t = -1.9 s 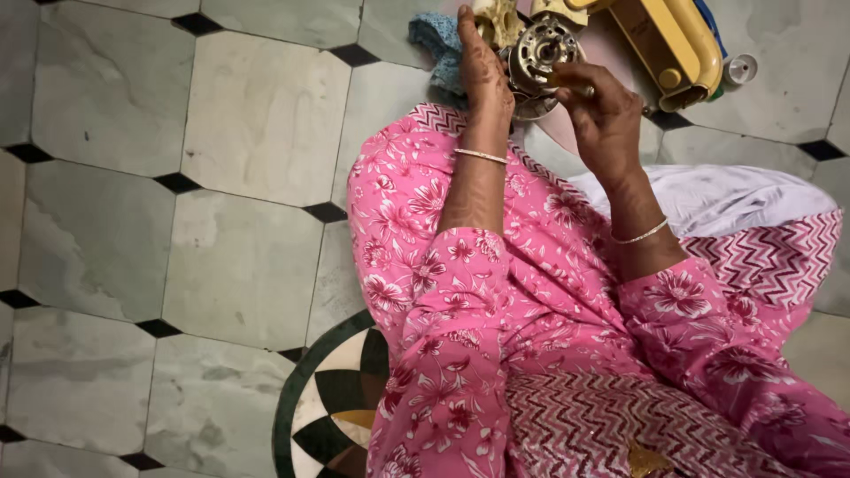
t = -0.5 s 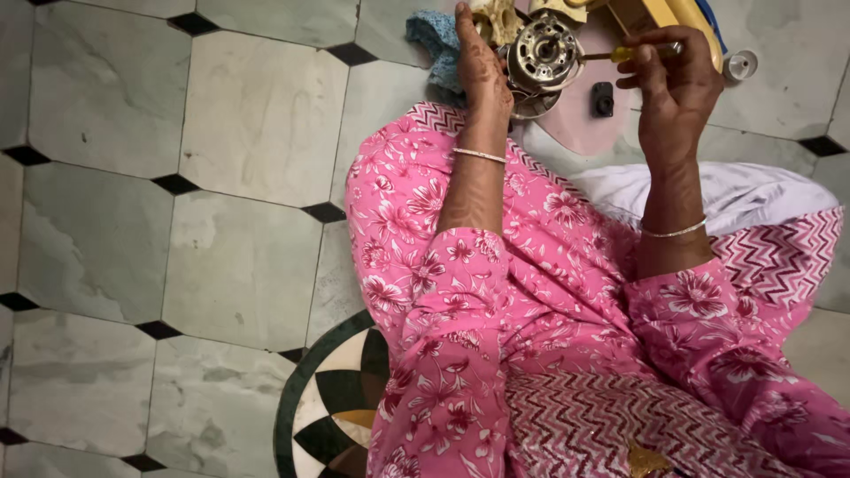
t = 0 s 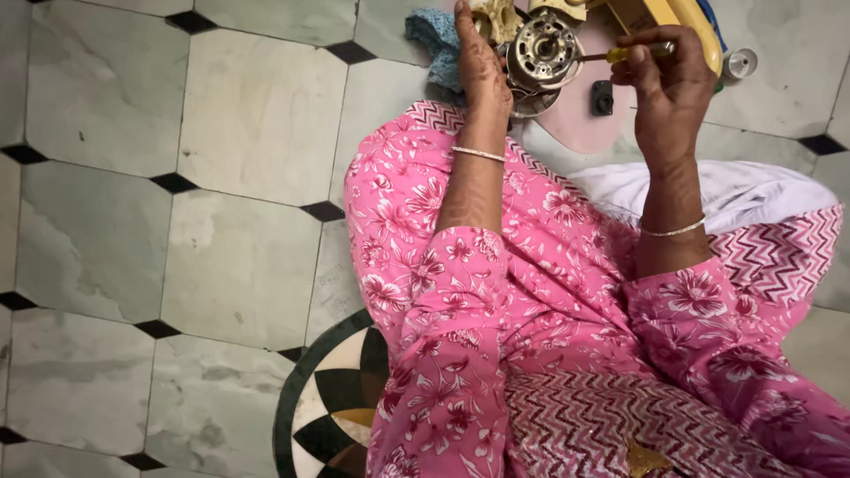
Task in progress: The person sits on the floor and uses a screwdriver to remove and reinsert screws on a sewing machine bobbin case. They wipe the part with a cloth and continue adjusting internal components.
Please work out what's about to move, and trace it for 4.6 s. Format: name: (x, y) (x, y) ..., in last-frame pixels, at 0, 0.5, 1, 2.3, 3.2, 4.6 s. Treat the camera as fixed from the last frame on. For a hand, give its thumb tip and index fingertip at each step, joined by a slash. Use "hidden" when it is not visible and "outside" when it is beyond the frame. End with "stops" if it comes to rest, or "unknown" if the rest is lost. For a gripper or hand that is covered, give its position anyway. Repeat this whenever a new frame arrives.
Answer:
yellow-handled screwdriver: (624, 54) (626, 50) (619, 49) (553, 59) (572, 45) (564, 43)
left hand: (460, 11)/(481, 9) (462, 12)/(485, 8) (457, 11)/(483, 18) (464, 19)/(487, 15) (464, 14)/(488, 15) (478, 14)/(487, 8)
right hand: (641, 46)/(644, 41) (646, 46)/(652, 37) (643, 44)/(650, 33) (567, 81)/(572, 55) (584, 69)/(594, 48) (581, 75)/(581, 52)

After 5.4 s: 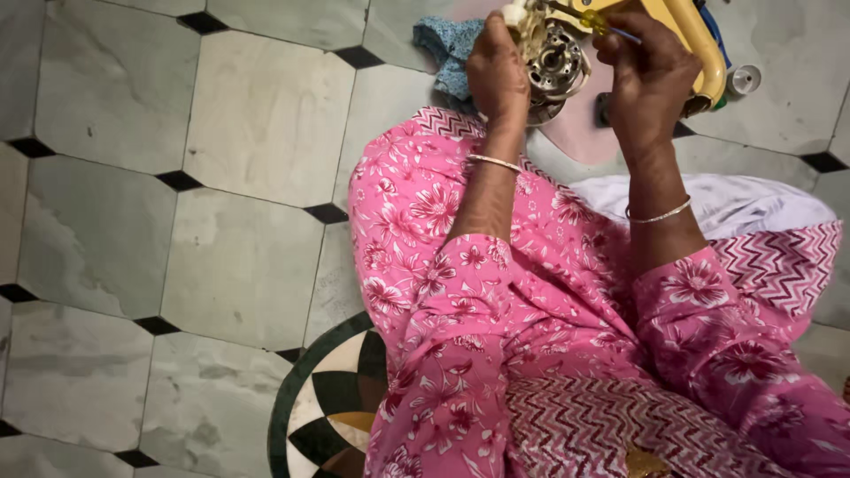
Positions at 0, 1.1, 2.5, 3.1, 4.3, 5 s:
yellow-handled screwdriver: (594, 21) (592, 41) (603, 39) (610, 44) (653, 37) (575, 59)
left hand: (494, 14)/(508, 24) (526, 12)/(523, 20) (535, 6)/(542, 32) (539, 8)/(562, 20) (541, 2)/(561, 22) (540, 2)/(556, 26)
right hand: (618, 41)/(613, 20) (605, 61)/(604, 44) (626, 63)/(629, 37) (644, 47)/(641, 61) (697, 37)/(685, 36) (573, 86)/(587, 69)

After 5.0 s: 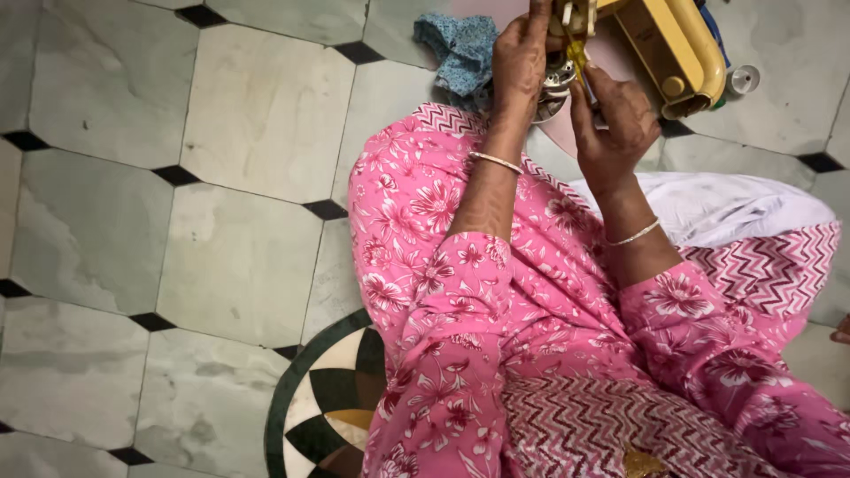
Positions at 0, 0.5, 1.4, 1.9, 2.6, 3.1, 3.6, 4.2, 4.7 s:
yellow-handled screwdriver: (578, 57) (560, 64) (566, 77) (578, 65) (598, 65) (638, 68) (665, 55) stops
left hand: (543, 0)/(558, 25) (533, 4)/(550, 23) (529, 4)/(546, 29) (527, 4)/(545, 24) (528, 5)/(544, 20) (526, 1)/(547, 19) (522, 1)/(541, 21) (510, 20)/(526, 49) (459, 44)/(452, 51)
right hand: (576, 85)/(590, 68) (552, 97)/(569, 67) (559, 105)/(576, 80) (587, 82)/(581, 86) (611, 74)/(607, 87) (695, 71)/(671, 66) (745, 55)/(707, 69) (733, 49)/(704, 57) (731, 51)/(701, 56)

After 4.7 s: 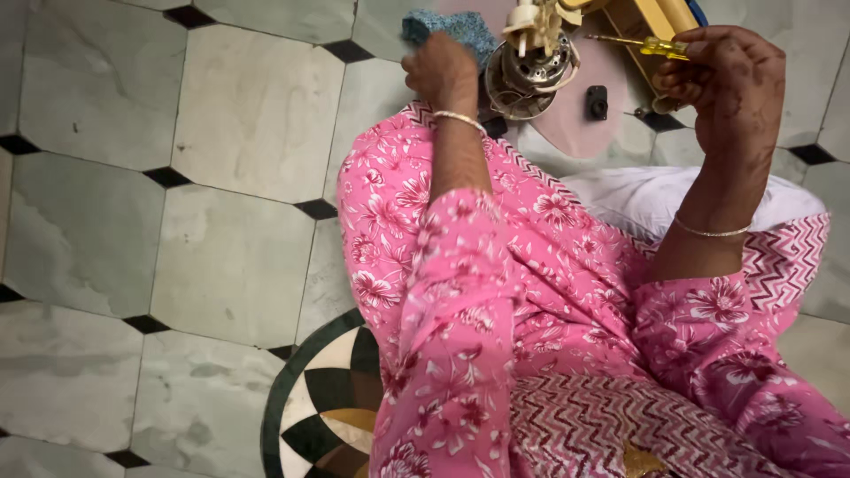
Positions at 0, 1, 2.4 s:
yellow-handled screwdriver: (653, 46) (505, 112) (789, 14)
blue cloth: (454, 32) (452, 92) (447, 97)
left hand: (450, 44)/(444, 51) (453, 95)/(437, 100) outside
right hand: (718, 47)/(689, 52) (523, 118)/(516, 105) (823, 56)/(813, 37)

